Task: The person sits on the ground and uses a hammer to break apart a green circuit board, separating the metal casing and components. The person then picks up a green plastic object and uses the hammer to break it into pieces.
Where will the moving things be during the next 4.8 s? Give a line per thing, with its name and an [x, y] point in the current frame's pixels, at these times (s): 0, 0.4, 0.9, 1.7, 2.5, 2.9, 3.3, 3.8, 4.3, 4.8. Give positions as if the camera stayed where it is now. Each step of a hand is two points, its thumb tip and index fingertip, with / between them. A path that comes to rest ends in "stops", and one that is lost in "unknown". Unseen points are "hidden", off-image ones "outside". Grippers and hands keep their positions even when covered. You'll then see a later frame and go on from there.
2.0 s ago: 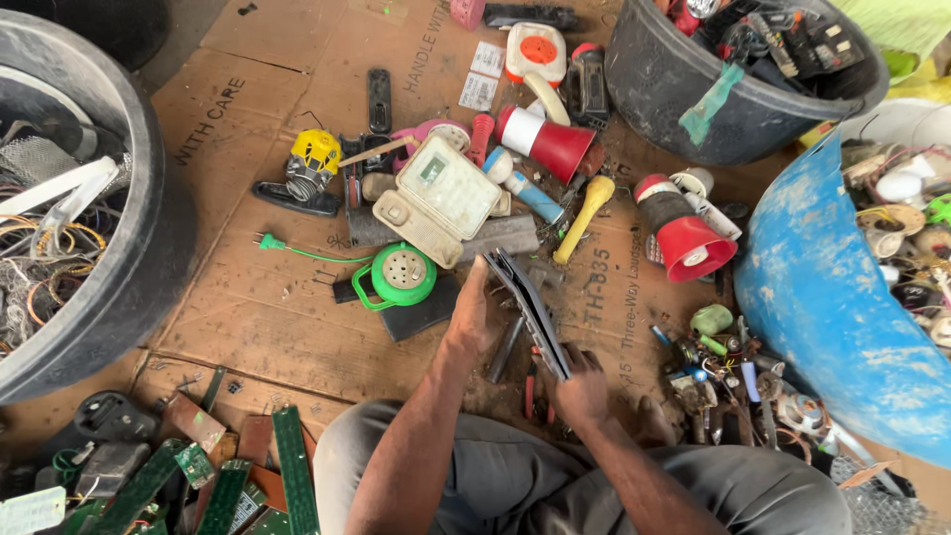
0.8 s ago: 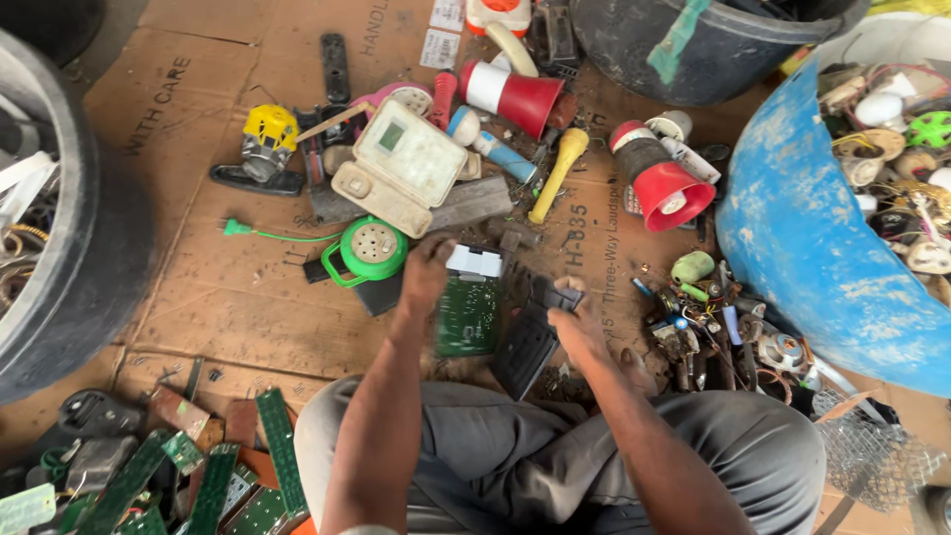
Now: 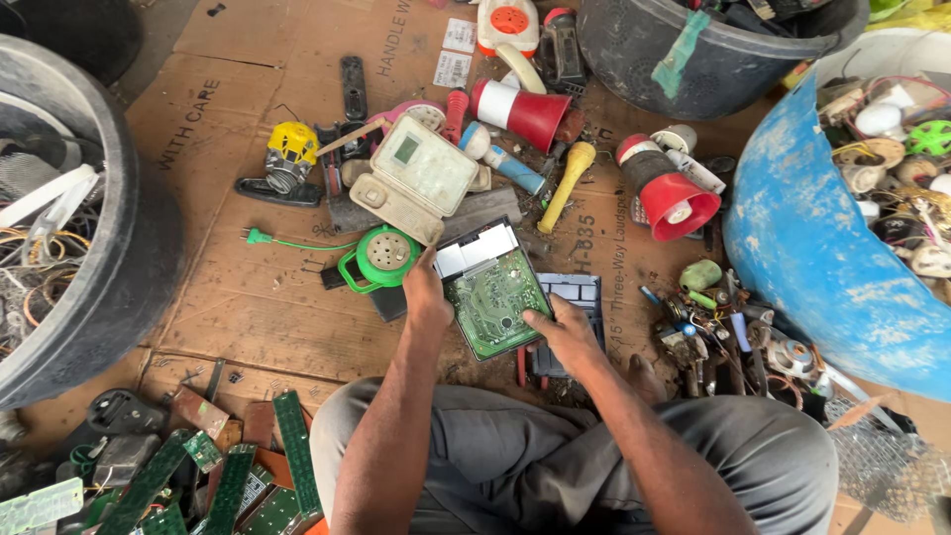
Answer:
green circuit board in dark casing: [492, 290] [496, 286] [495, 283] [492, 288] [528, 266] [548, 273] [509, 299] [519, 295] [512, 302] [432, 268]
left hand: [428, 247]/[437, 239] [436, 241]/[453, 236] [439, 248]/[457, 246] [442, 249]/[459, 254] [502, 308]/[524, 266] [508, 308]/[529, 266] [497, 264]/[497, 256] [513, 279]/[511, 265] [500, 277]/[497, 265] [392, 254]/[383, 244]
right hand: [525, 314]/[524, 311] [533, 306]/[526, 300] [549, 294]/[531, 295] [503, 345]/[505, 303] [519, 319]/[530, 274] [564, 279]/[567, 262] [522, 307]/[537, 292] [513, 314]/[539, 304] [514, 314]/[533, 304] [505, 347]/[517, 321]

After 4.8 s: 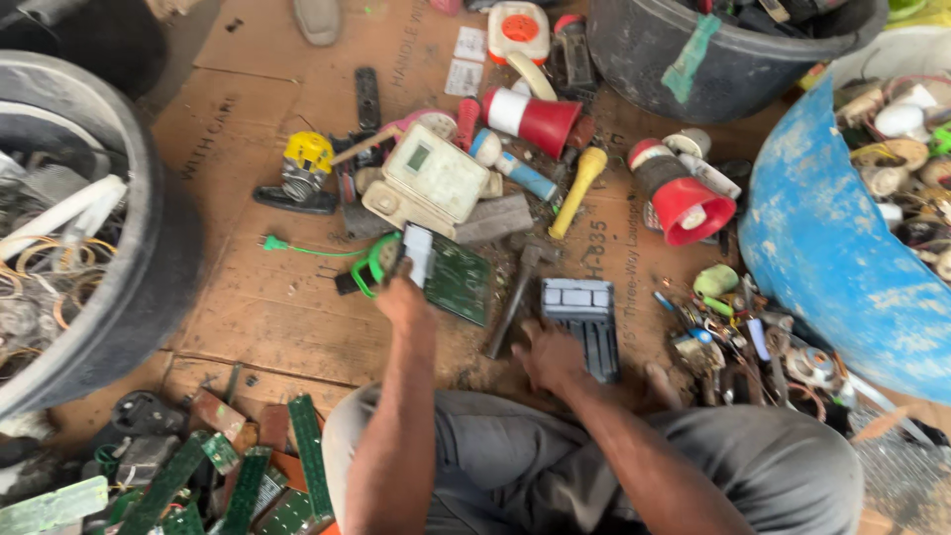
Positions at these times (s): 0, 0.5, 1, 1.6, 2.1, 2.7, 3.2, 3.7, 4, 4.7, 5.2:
green circuit board in dark casing: [446, 276] [472, 289] [465, 293] [465, 293] [465, 293] [472, 296] [508, 268] [521, 270] [532, 276] stops
wooden-handled claw hammer: hidden [226, 92] [226, 92] [343, 204] [447, 214] [691, 239] [640, 241] [588, 227] [578, 242] [574, 225] [584, 216]
red-handled pliers: [535, 342] [524, 339] [536, 325] [548, 306] [560, 341] stops
left hand: [407, 262]/[398, 253] [433, 276]/[420, 270] [409, 242]/[384, 242] [344, 243]/[318, 248] [416, 315]/[419, 311] [466, 300]/[425, 271] [492, 272]/[488, 272] [497, 279]/[501, 281] [502, 277]/[508, 280] [498, 275]/[495, 285] [503, 276]/[500, 289]
right hand: [520, 354]/[531, 329] [532, 353]/[549, 331] [529, 358]/[545, 342] [525, 341]/[542, 334] [570, 291]/[577, 245] [670, 274]/[702, 277] [626, 280]/[634, 284] [598, 279]/[616, 267] [604, 289]/[618, 275] [615, 288]/[630, 269] [623, 275]/[634, 258]

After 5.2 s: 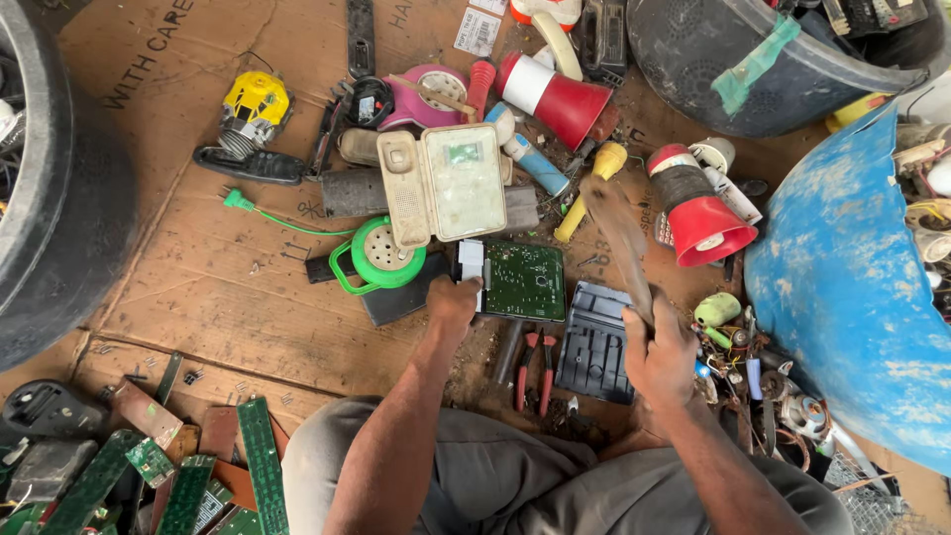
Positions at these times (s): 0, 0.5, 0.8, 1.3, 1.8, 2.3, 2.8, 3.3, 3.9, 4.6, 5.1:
green circuit board in dark casing: [511, 279] [515, 276] [515, 274] [520, 280] [527, 279] [530, 285] [536, 285] [529, 272] [506, 244] [516, 244] [519, 277]
wooden-handled claw hammer: [627, 260] [630, 258] [574, 263] [564, 269] [567, 268] [578, 270] [572, 281] [597, 284] [598, 291] [595, 291] [607, 282]
left hand: [480, 275]/[473, 288] [483, 273]/[474, 285] [482, 272]/[470, 281] [487, 275]/[482, 288] [491, 277]/[489, 283] [496, 278]/[495, 286] [498, 274]/[491, 286] [499, 270]/[491, 276] [506, 324]/[508, 319] [500, 266]/[490, 264] [500, 288]/[485, 292]
right hand: [626, 309]/[640, 291] [631, 307]/[638, 290] [586, 303]/[598, 286] [582, 309]/[595, 287] [584, 308]/[594, 286] [594, 313]/[604, 297] [590, 314]/[600, 296] [629, 336]/[638, 313] [617, 327]/[626, 316] [608, 322]/[617, 316] [621, 320]/[631, 314]

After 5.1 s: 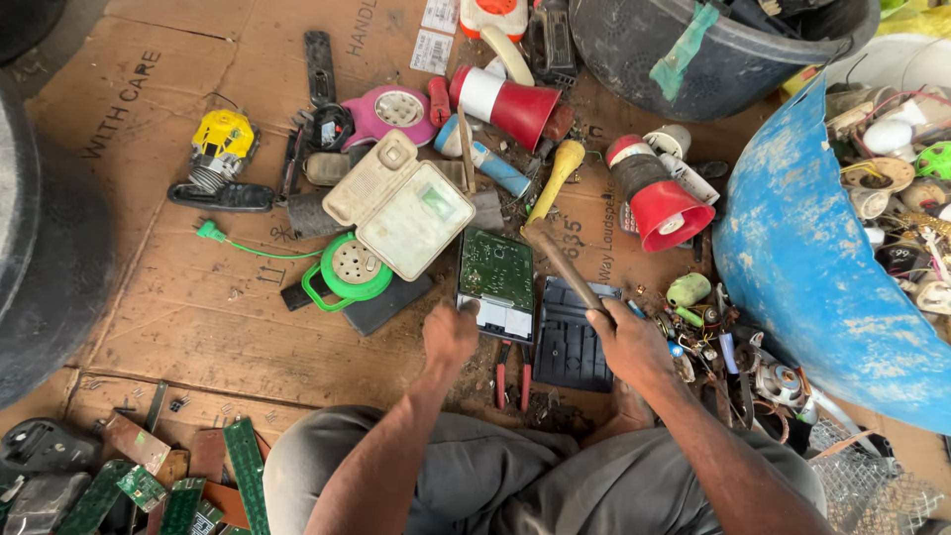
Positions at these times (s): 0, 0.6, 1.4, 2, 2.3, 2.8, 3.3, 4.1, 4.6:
green circuit board in dark casing: [496, 284] [485, 307] [477, 296] [482, 299] [482, 294] [483, 290] [481, 275] [479, 270] [482, 261]
wooden-handled claw hammer: [574, 279] [568, 283] [572, 275] [570, 284] [557, 289] [578, 284] [570, 306] stops
left hand: [473, 296]/[461, 301] [460, 335]/[456, 349] [462, 325]/[452, 327] [467, 328]/[455, 339] [466, 324]/[452, 329] [466, 320]/[452, 321] [465, 309]/[451, 304] [462, 299]/[449, 296] [463, 297]/[449, 294]
right hand: [589, 314]/[601, 308] [583, 314]/[593, 308] [588, 315]/[598, 304] [588, 324]/[599, 314] [580, 325]/[592, 317] [598, 322]/[610, 311] [589, 339]/[602, 328] [598, 344]/[609, 330] [587, 338]/[598, 328]

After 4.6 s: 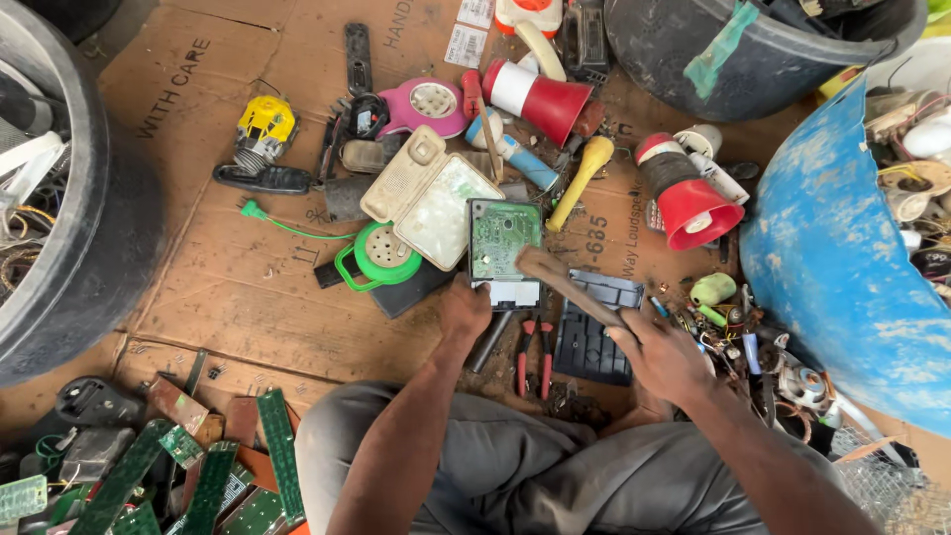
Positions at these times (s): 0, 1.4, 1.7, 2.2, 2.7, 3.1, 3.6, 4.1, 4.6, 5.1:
green circuit board in dark casing: [505, 253] [527, 257] [537, 254] [541, 253] [554, 256] [554, 263] [518, 256] [507, 346] [506, 377] [509, 386]
wooden-handled claw hammer: [588, 303] [560, 307] [569, 295] [563, 297] [571, 293] [608, 267] [607, 332] [602, 308] stops
left hand: [485, 286]/[471, 283] [491, 290]/[490, 288] [495, 286]/[491, 286] [501, 287]/[496, 285] [508, 291]/[501, 288] [512, 291]/[498, 283] [467, 263]/[466, 251] [475, 291]/[474, 282] [495, 313]/[495, 302] [504, 349]/[493, 310]
right hand: [608, 332]/[620, 323] [578, 322]/[589, 316] [585, 324]/[596, 325] [580, 309]/[591, 313] [592, 307]/[600, 314] [621, 290]/[613, 306] [597, 326]/[600, 328] [517, 382]/[528, 293] [513, 390]/[537, 340] [516, 389]/[536, 352]

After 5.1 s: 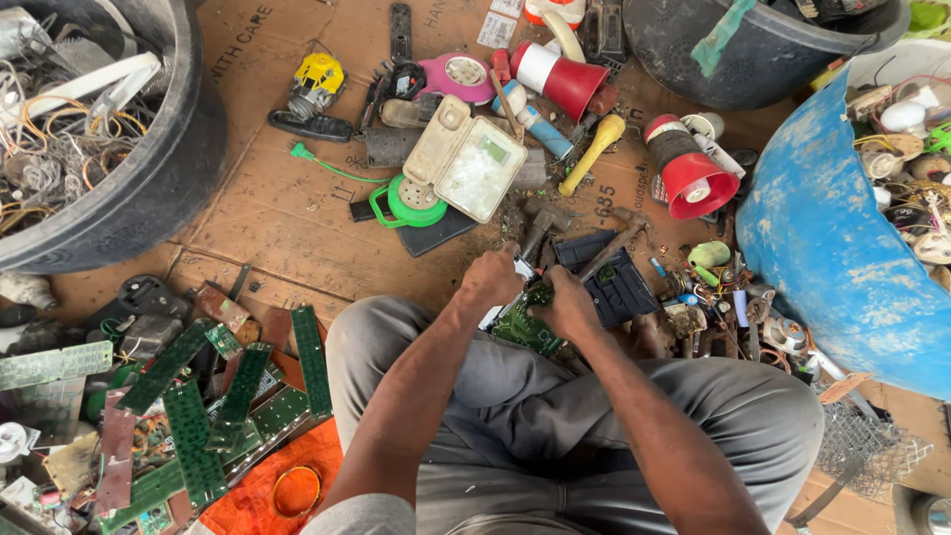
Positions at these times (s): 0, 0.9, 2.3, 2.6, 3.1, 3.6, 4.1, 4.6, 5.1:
green circuit board in dark casing: [523, 312] [520, 300] [512, 274] [511, 276] [515, 265] [534, 248] [524, 275] [530, 298] [539, 303]
left hand: [520, 278]/[512, 247] [516, 259]/[498, 235] [506, 242]/[474, 229] [513, 241]/[485, 232] [501, 224]/[489, 216] [495, 204]/[460, 194] [508, 220]/[498, 231] [505, 254]/[497, 273] [517, 260]/[500, 277]
right hand: [529, 315]/[549, 283] [556, 283]/[554, 273] [520, 318]/[527, 261] [518, 323]/[530, 268] [539, 302]/[554, 237] [584, 245]/[578, 247] [572, 248]/[557, 253] [564, 255]/[550, 268] [578, 274]/[556, 272]

